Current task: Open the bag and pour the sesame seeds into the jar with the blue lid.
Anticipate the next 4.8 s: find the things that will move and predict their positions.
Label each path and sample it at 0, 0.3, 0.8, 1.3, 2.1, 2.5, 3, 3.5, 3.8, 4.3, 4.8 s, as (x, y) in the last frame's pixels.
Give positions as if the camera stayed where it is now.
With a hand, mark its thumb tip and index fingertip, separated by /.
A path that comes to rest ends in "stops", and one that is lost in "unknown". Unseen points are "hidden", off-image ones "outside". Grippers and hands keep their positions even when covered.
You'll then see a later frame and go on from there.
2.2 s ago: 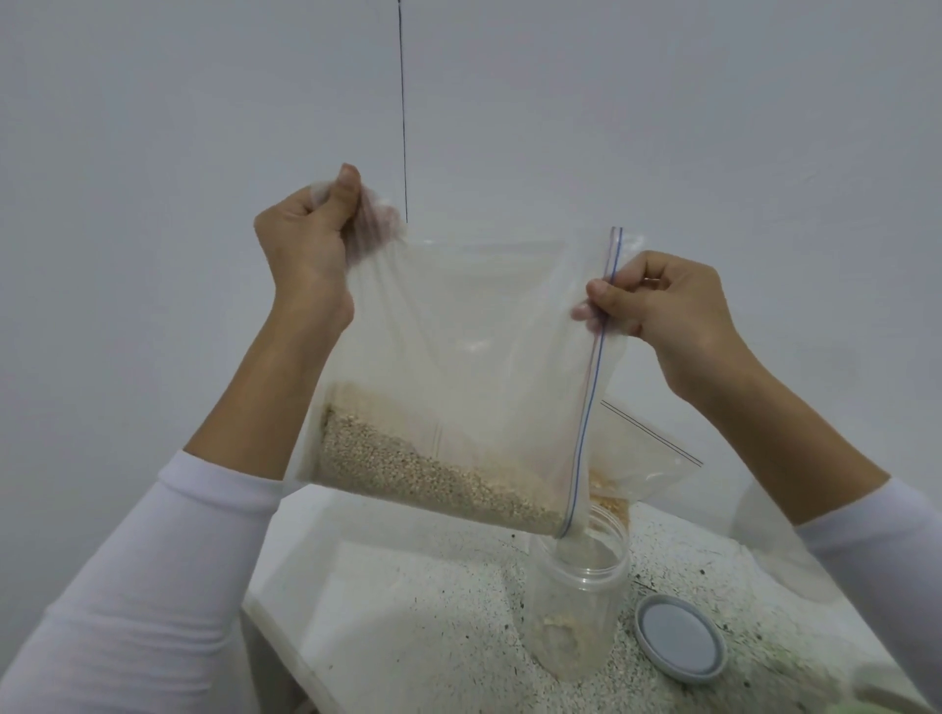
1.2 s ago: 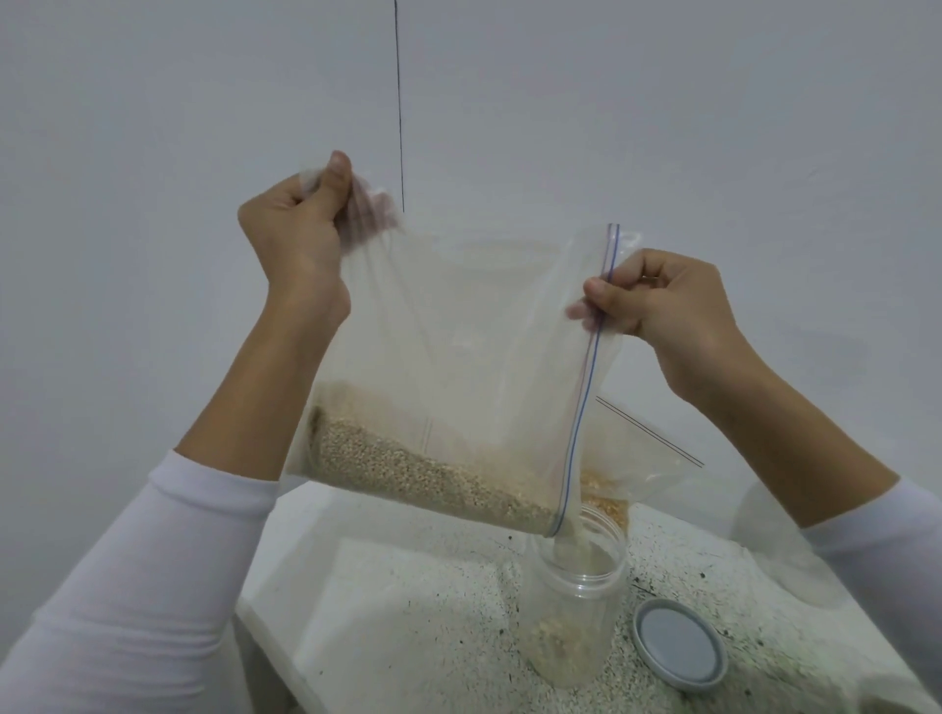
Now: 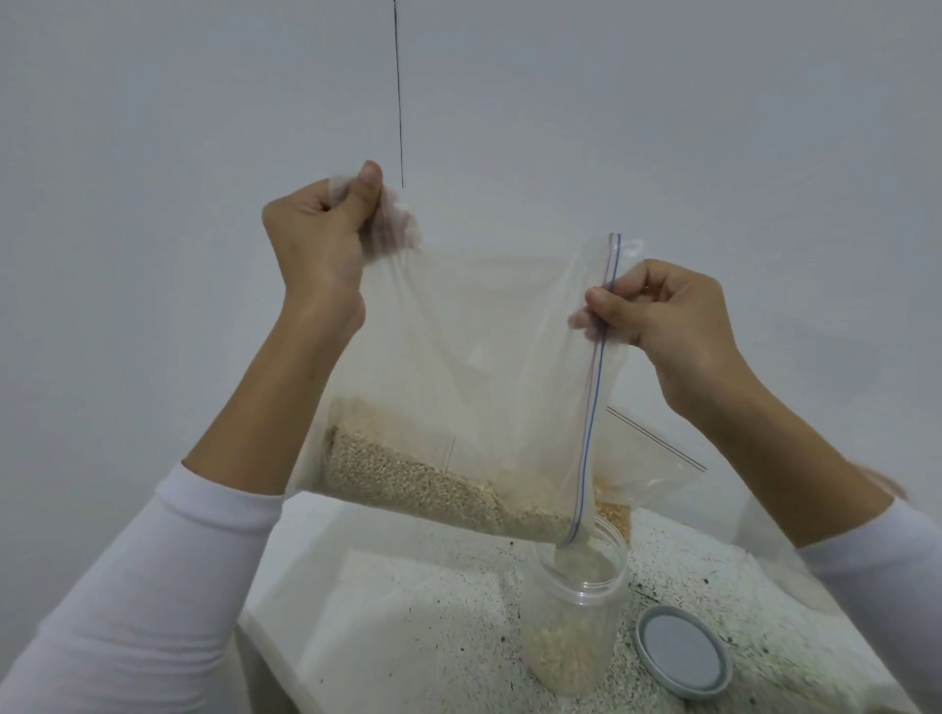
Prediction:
clear zip bag of pale seeds: (467, 381) (466, 390) (468, 391) (462, 387) (460, 383) (452, 386) (442, 382) (438, 378) (441, 386) (442, 390) (439, 398)
left hand: (382, 172)/(391, 207) (391, 174)/(391, 215) (401, 174)/(404, 212) (389, 171)/(396, 209) (381, 166)/(393, 204) (379, 161)/(390, 203) (343, 166)/(350, 210) (334, 175)/(342, 216) (341, 181)/(349, 220) (345, 178)/(348, 221) (351, 191)/(357, 233)
right hand: (585, 300)/(610, 307) (582, 308)/(607, 315) (580, 305)/(601, 311) (577, 307)/(596, 315) (580, 303)/(600, 309) (572, 303)/(594, 309) (564, 297)/(587, 304) (568, 296)/(595, 299) (570, 300)/(596, 308) (568, 303)/(592, 306) (560, 309)/(586, 309)

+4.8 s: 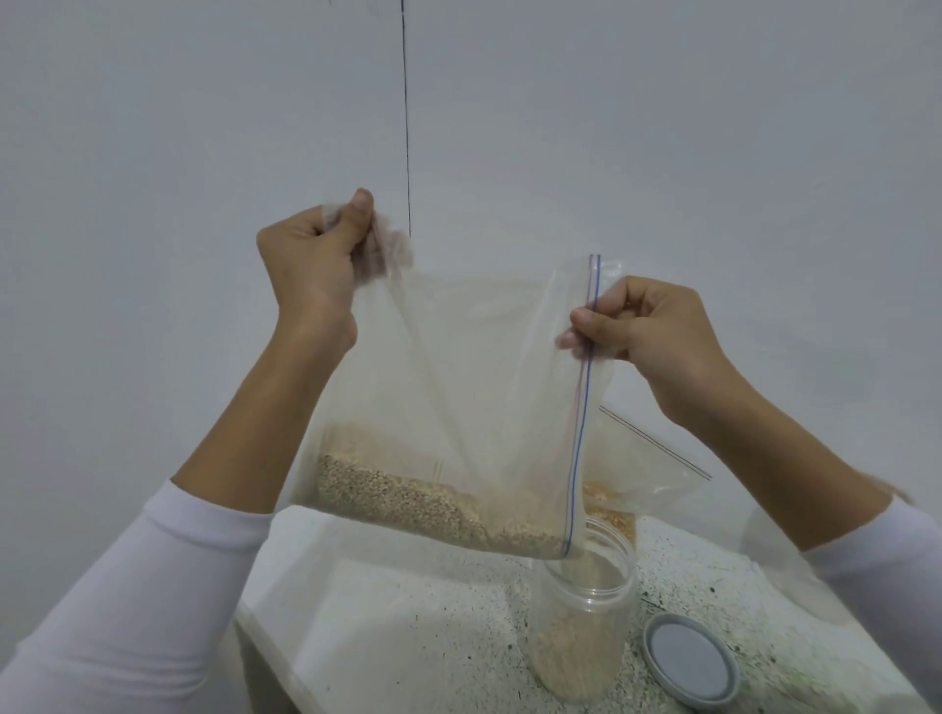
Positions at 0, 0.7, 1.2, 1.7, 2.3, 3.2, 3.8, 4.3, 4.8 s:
left hand: (368, 197)/(374, 239) (372, 194)/(378, 236) (363, 192)/(371, 235) (351, 196)/(356, 238) (360, 194)/(365, 235) (367, 202)/(382, 237) (369, 196)/(372, 246) (378, 196)/(382, 244) (385, 199)/(393, 242)

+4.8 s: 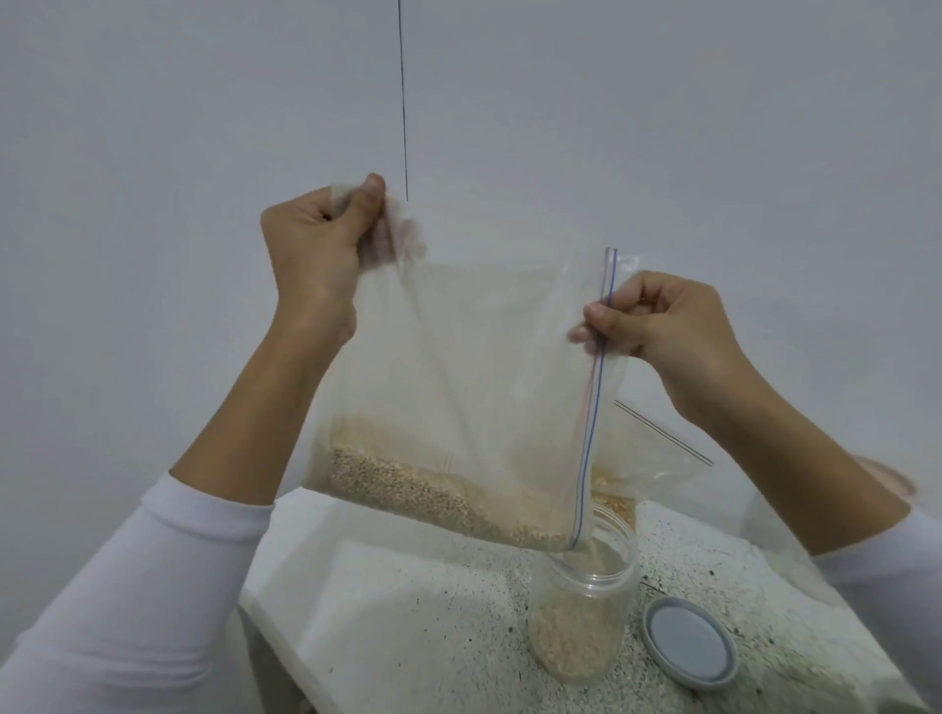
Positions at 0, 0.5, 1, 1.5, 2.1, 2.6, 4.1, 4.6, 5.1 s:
clear zip bag of pale seeds: (467, 392) (457, 385) (448, 391) (448, 375) (453, 371) (446, 388) (452, 377) (450, 384) (443, 382)
left hand: (379, 178)/(388, 224) (362, 178)/(354, 227) (331, 188)/(335, 229) (313, 174)/(331, 206) (310, 170)/(319, 209) (326, 176)/(340, 213) (348, 155)/(331, 224) (341, 159)/(334, 236) (332, 157)/(314, 237)

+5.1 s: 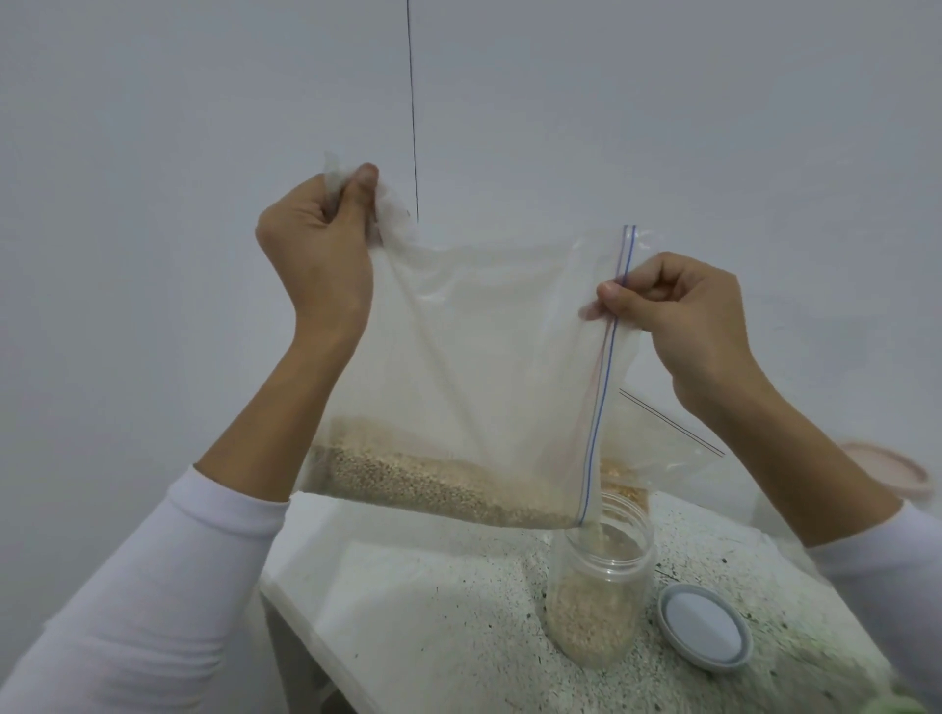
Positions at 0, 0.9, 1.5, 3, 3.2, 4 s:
clear zip bag of pale seeds: (469, 374) (478, 372) (480, 373) (501, 378) (499, 373) (476, 375)
left hand: (362, 158)/(346, 235) (373, 152)/(378, 225) (381, 162)/(362, 236) (389, 180)/(390, 237) (385, 171)/(378, 232) (361, 156)/(345, 233)
right hand: (599, 286)/(617, 296) (609, 284)/(627, 292) (606, 287)/(626, 295) (620, 292)/(643, 298) (621, 286)/(646, 293) (606, 288)/(629, 294)

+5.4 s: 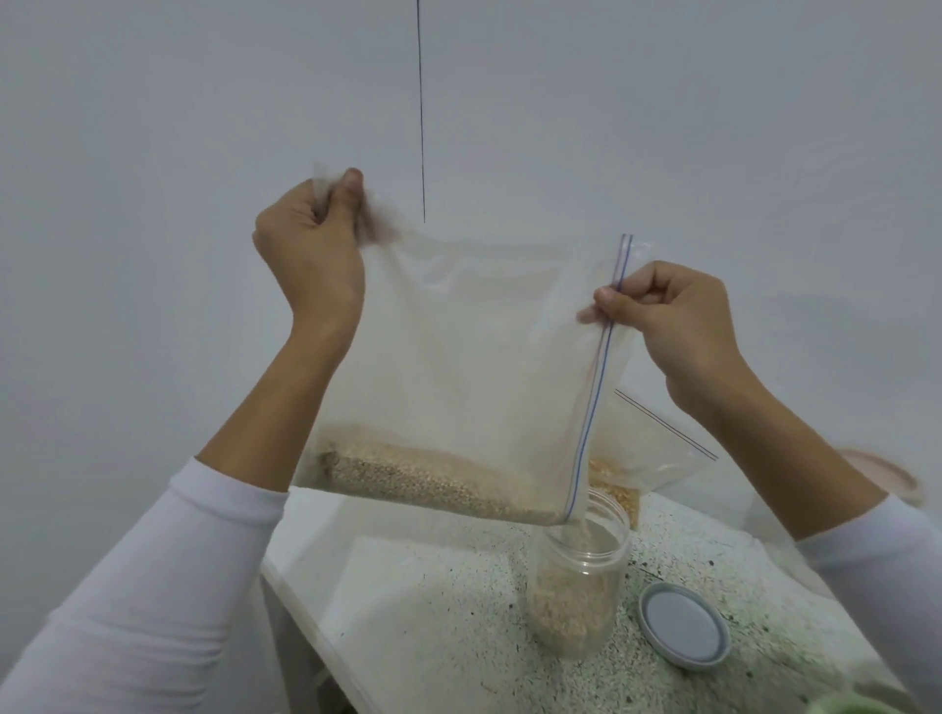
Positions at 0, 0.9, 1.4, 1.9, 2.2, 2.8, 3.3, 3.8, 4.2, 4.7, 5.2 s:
left hand: (351, 170)/(321, 229) (359, 180)/(326, 238) (355, 181)/(332, 241) (366, 177)/(340, 236) (380, 174)/(352, 230) (378, 166)/(369, 233) (373, 171)/(380, 223) (374, 166)/(372, 230) (379, 164)/(371, 233) (370, 176)/(366, 238) (372, 178)/(369, 244)

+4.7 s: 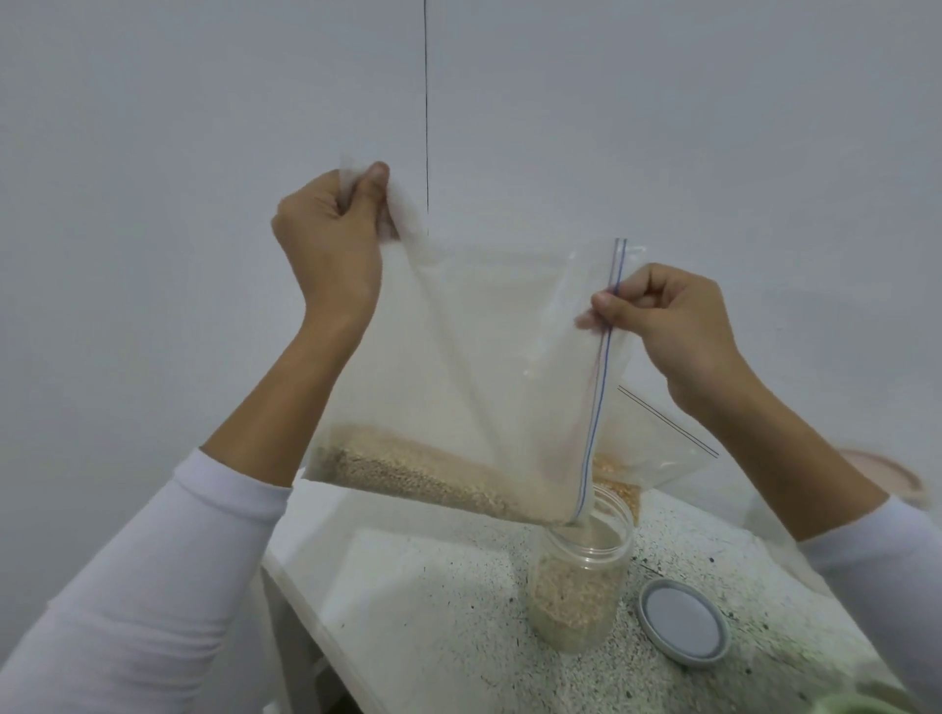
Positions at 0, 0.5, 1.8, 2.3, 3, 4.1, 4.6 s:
clear zip bag of pale seeds: (471, 372) (470, 373) (474, 373) (476, 378) (483, 378) (495, 363) (502, 364)
left hand: (378, 161)/(372, 225) (380, 164)/(375, 232) (399, 165)/(411, 215) (416, 166)/(422, 213) (422, 154)/(413, 218) (437, 147)/(424, 201) (451, 136)/(448, 195)
right hand: (594, 296)/(613, 303) (592, 296)/(610, 302) (594, 298)/(614, 305) (597, 304)/(617, 313) (617, 305)/(632, 312) (633, 294)/(649, 301) (643, 298)/(659, 305)

